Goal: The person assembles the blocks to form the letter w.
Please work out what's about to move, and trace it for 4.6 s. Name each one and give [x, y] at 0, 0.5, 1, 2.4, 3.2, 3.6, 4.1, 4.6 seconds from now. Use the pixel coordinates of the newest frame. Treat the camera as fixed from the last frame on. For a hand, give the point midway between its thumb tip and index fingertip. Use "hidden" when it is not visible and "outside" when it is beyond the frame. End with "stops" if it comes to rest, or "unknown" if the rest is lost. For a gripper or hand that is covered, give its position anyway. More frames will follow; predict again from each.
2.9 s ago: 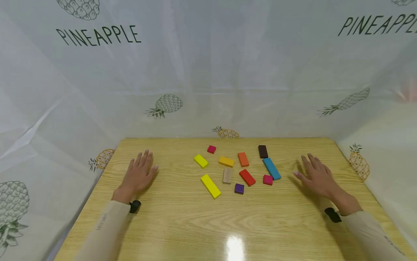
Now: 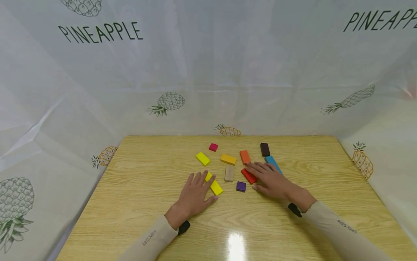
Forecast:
long yellow block: [214, 184] [212, 184] [210, 184] [168, 182] stops
red block: [249, 176] [249, 176] [249, 176] [248, 176] [243, 170] [223, 167] [195, 167] [177, 164]
left hand: [217, 189] [217, 190] [214, 191] [170, 187] stops
right hand: [252, 178] [251, 179] [251, 179] [252, 179] [245, 173] [224, 171] [194, 170] [175, 166]

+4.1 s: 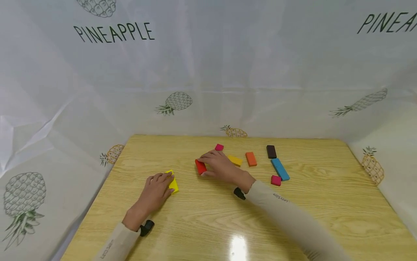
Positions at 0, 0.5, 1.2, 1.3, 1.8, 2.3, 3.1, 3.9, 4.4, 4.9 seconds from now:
red block: [201, 167] [184, 163] [171, 161] [170, 162] [166, 165] stops
left hand: [173, 186] [173, 186] [173, 186] [173, 186] [173, 187] [173, 186] [173, 185] [168, 178] unknown
right hand: [200, 170] [181, 166] [167, 163] [166, 163] [163, 167] [164, 167] [177, 164] [226, 176] [241, 186] [249, 192]

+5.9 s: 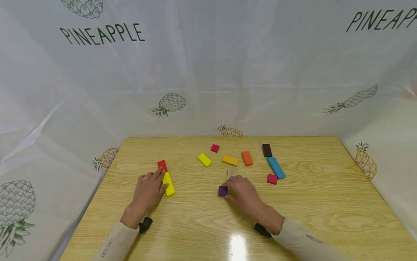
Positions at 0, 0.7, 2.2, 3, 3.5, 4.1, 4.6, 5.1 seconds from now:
small purple block: [223, 191] [189, 195] [180, 194] stops
right hand: [226, 195] [191, 198] [180, 197] [195, 184] [217, 176] [231, 178] stops

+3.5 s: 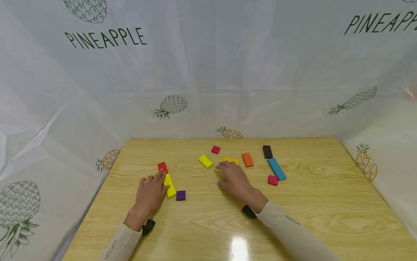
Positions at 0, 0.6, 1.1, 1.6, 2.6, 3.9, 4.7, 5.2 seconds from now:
plain wooden block: [232, 176] [232, 176] [232, 176] [232, 176] [205, 182] [193, 184] stops
right hand: [218, 177] [232, 179] [235, 180] [234, 180] [205, 186] [193, 188] [191, 188] [207, 166]

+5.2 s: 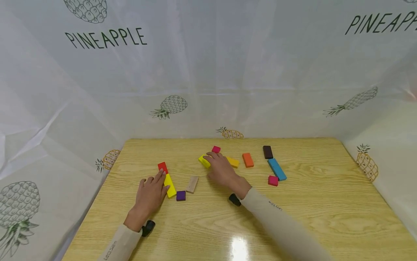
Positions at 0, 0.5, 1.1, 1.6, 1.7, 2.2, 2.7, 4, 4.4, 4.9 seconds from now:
short yellow block: [205, 162] [205, 162] [205, 163] [205, 166] [205, 166] [200, 167] stops
right hand: [207, 167] [205, 163] [205, 165] [205, 168] [204, 168] [200, 170] [197, 170] [197, 172] [205, 170] [223, 164]

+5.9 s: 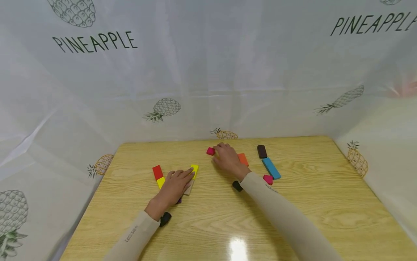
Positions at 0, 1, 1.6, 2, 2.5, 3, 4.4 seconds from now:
small pink block: [211, 152] [208, 154] [205, 163] stops
right hand: [213, 154] [210, 157] [206, 165] [204, 166] [208, 164] [226, 165] [221, 172]

